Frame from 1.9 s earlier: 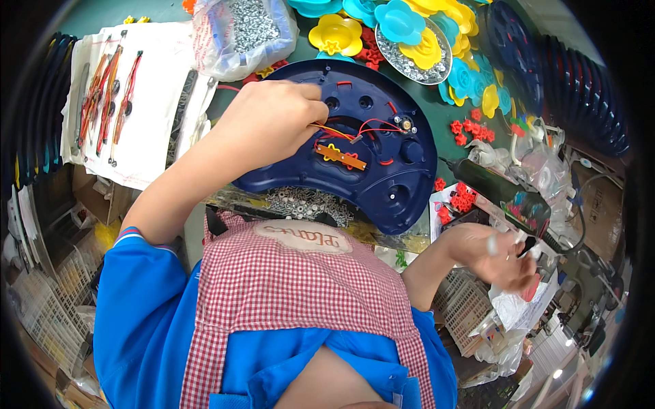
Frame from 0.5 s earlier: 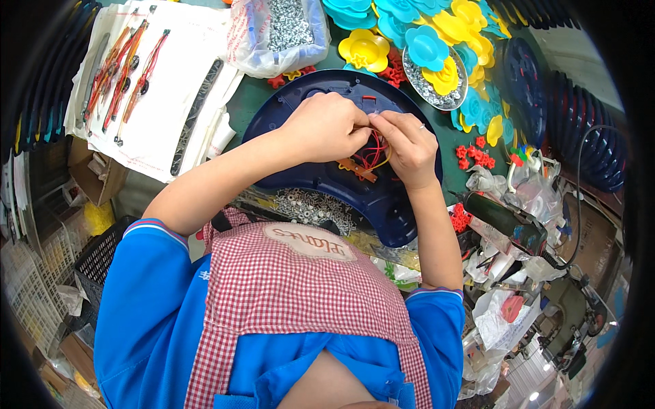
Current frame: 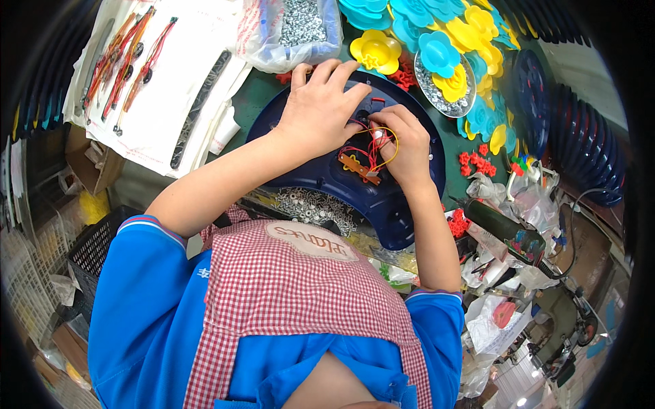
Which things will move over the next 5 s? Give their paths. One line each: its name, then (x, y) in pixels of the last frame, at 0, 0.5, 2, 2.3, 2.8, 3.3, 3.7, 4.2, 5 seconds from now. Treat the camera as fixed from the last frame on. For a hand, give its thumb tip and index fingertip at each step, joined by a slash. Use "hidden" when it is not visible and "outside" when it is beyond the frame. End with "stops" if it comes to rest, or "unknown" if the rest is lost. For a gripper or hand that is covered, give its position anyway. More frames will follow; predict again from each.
navy crescent plastic tray: (353, 151) (353, 151) (353, 151) (350, 147) (315, 71) hidden hidden hidden hidden
orange circuit board with wires: (361, 164) (362, 165) (364, 168) (363, 167) (325, 98) hidden hidden hidden hidden
yellow plastic flower: hidden hidden hidden hidden hidden outside outside outside (284, 139)
turquoise plastic flower: hidden hidden hidden hidden (473, 124) (471, 119) (466, 119) (488, 130) (398, 207)
left hand: (352, 120)/(366, 91) (351, 129)/(360, 109) (332, 194)/(356, 151) (332, 196)/(349, 152) (192, 142)/(204, 132) unknown
right hand: (379, 128)/(374, 116) (398, 128)/(391, 114) (408, 154)/(410, 136) (410, 148)/(414, 129) (463, 134)/(483, 118) (469, 121)/(479, 116) (473, 116)/(475, 115) (475, 134)/(477, 135) (504, 79)/(512, 80)

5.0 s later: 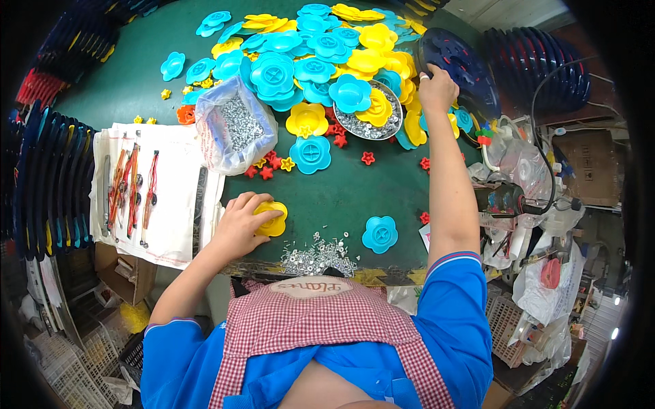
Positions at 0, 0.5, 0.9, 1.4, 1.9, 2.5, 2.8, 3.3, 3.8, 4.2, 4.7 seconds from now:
navy crescent plastic tray: (461, 72) (390, 92) (339, 153) (332, 189) (332, 193) (330, 193) (331, 194) (333, 197) (339, 200) (339, 202) (327, 200)
small yellow plastic star: hidden hidden hidden hidden hidden hidden hidden hidden hidden (156, 117) (164, 95)
left hand: (266, 240)/(280, 210) (333, 130)/(319, 90) (220, 153)/(241, 136) (254, 196)/(241, 162) (258, 202)/(245, 169) (251, 202)/(244, 185) (253, 203)/(245, 188) (256, 208)/(246, 191) (236, 191)/(226, 175) (153, 109)/(150, 100) (177, 95)/(174, 80)
right hand: (424, 72)/(432, 66) (384, 187)/(398, 164) (429, 207)/(434, 177) (392, 229)/(407, 207) (393, 235)/(407, 214) (397, 224)/(410, 202) (398, 223)/(411, 201) (400, 225)/(415, 202) (406, 222)/(421, 199) (408, 220)/(421, 200) (425, 166)/(424, 154)

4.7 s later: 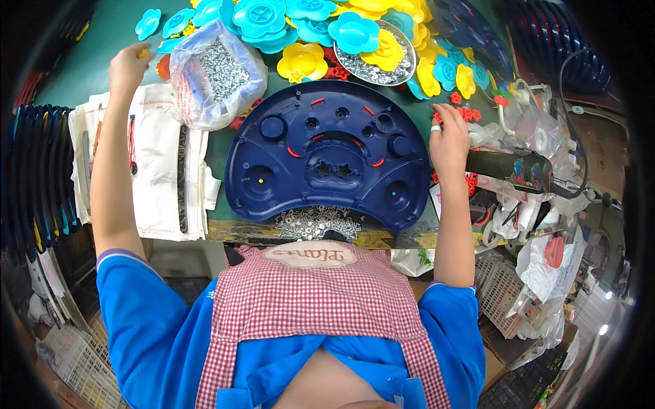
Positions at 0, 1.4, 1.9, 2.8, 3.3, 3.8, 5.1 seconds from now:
small yellow plastic star: (143, 53) (330, 170) stops
dark electric screwdriver: (507, 168) (507, 168) (507, 168) (507, 168) (507, 168) (507, 168) (467, 208)
left hand: (158, 51)/(154, 37) (327, 184)/(329, 165) (323, 210)/(323, 206) (322, 159)/(321, 161) (322, 163)/(321, 157) (256, 181)/(249, 176) (270, 153)/(275, 139)
right hand: (439, 122)/(438, 109) (356, 177)/(352, 167) (350, 174)/(355, 166) (345, 207)/(341, 200) (354, 167)/(357, 162) (360, 168)/(364, 163) (451, 234)/(448, 161)

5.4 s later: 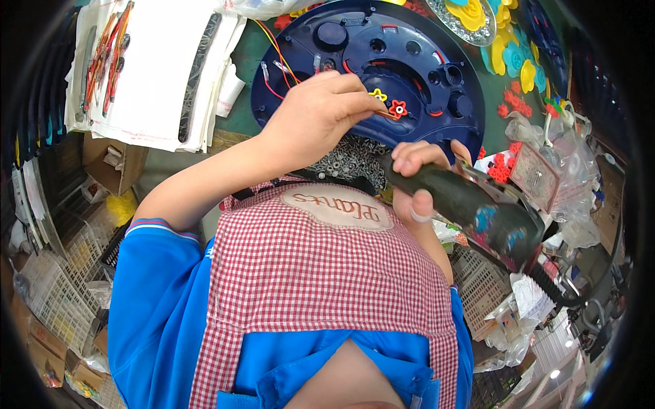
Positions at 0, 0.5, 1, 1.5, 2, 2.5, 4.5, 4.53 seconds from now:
orange circuit board with wires: (381, 112) (376, 142) (386, 127) (392, 123) (411, 101) (409, 105) (400, 97) (400, 97)
dark electric screwdriver: (466, 208) (495, 209) (506, 206) (510, 197) (497, 160) (488, 157) (530, 167) (529, 167)
left hand: (360, 111)/(376, 105) (360, 162)/(366, 152) (371, 151)/(372, 140) (376, 146)/(382, 134) (396, 127)/(404, 114) (387, 112)/(388, 99) (389, 117)/(392, 105) (389, 117)/(392, 104)
right hand: (419, 204)/(452, 137) (486, 248)/(516, 145) (495, 251)/(526, 141) (500, 226)/(527, 130) (444, 171)/(445, 102) (431, 166)/(442, 112) (530, 191)/(543, 103) (531, 192)/(544, 105)

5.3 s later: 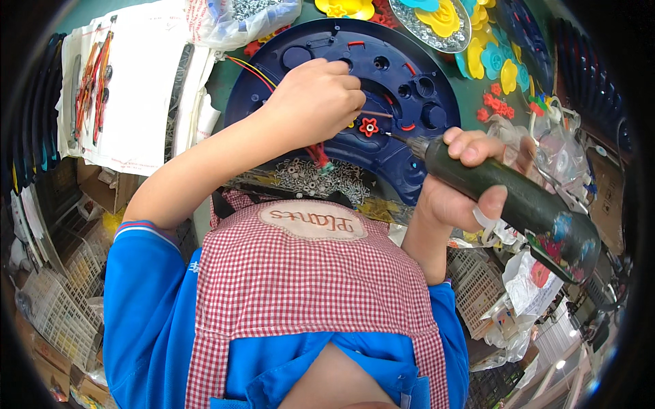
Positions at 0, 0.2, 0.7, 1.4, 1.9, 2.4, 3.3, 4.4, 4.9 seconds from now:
orange circuit board with wires: (366, 112) (365, 115) (368, 125) (361, 125) (372, 127) (297, 106) (369, 128) (346, 122) (346, 122)
dark electric screwdriver: (510, 196) (514, 205) (509, 199) (480, 176) (497, 184) (505, 202) (497, 213) (483, 231) (470, 153)
left hand: (353, 113)/(346, 108) (344, 120)/(340, 113) (350, 128)/(353, 123) (349, 127)/(349, 120) (365, 142)/(368, 131) (378, 156)/(378, 141) (363, 137)/(374, 116) (345, 186)/(348, 176) (339, 156)/(334, 144)
right hand: (502, 203)/(528, 131) (508, 223)/(538, 147) (500, 206)/(528, 132) (430, 162)/(462, 93) (488, 220)/(512, 105) (500, 236)/(527, 141) (488, 247)/(505, 141) (467, 281)/(493, 145) (424, 150)/(460, 62)

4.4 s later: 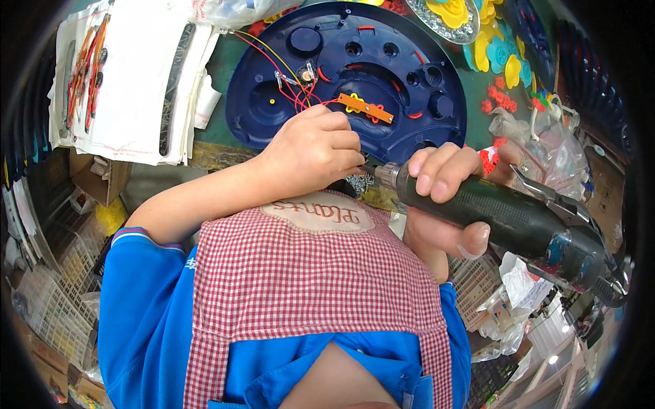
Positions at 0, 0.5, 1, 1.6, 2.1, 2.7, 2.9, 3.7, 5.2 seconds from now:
dark electric screwdriver: (499, 218) (488, 140) (462, 114) (488, 133) (487, 99) (422, 103) (413, 105) (358, 96) (491, 161)
left hand: (350, 173)/(354, 162) (344, 141)/(339, 129) (342, 134)/(340, 129) (344, 165)/(357, 141) outside (294, 122)/(286, 107) (296, 122)/(287, 103) outside (326, 125)/(327, 113)
right hand: (485, 268)/(508, 134) (449, 133)/(476, 52) (383, 118)/(402, 24) (442, 159)/(478, 24) (468, 134)/(480, 0) (439, 202)/outside (421, 196)/outside (292, 123)/(334, 11) (470, 209)/(492, 60)

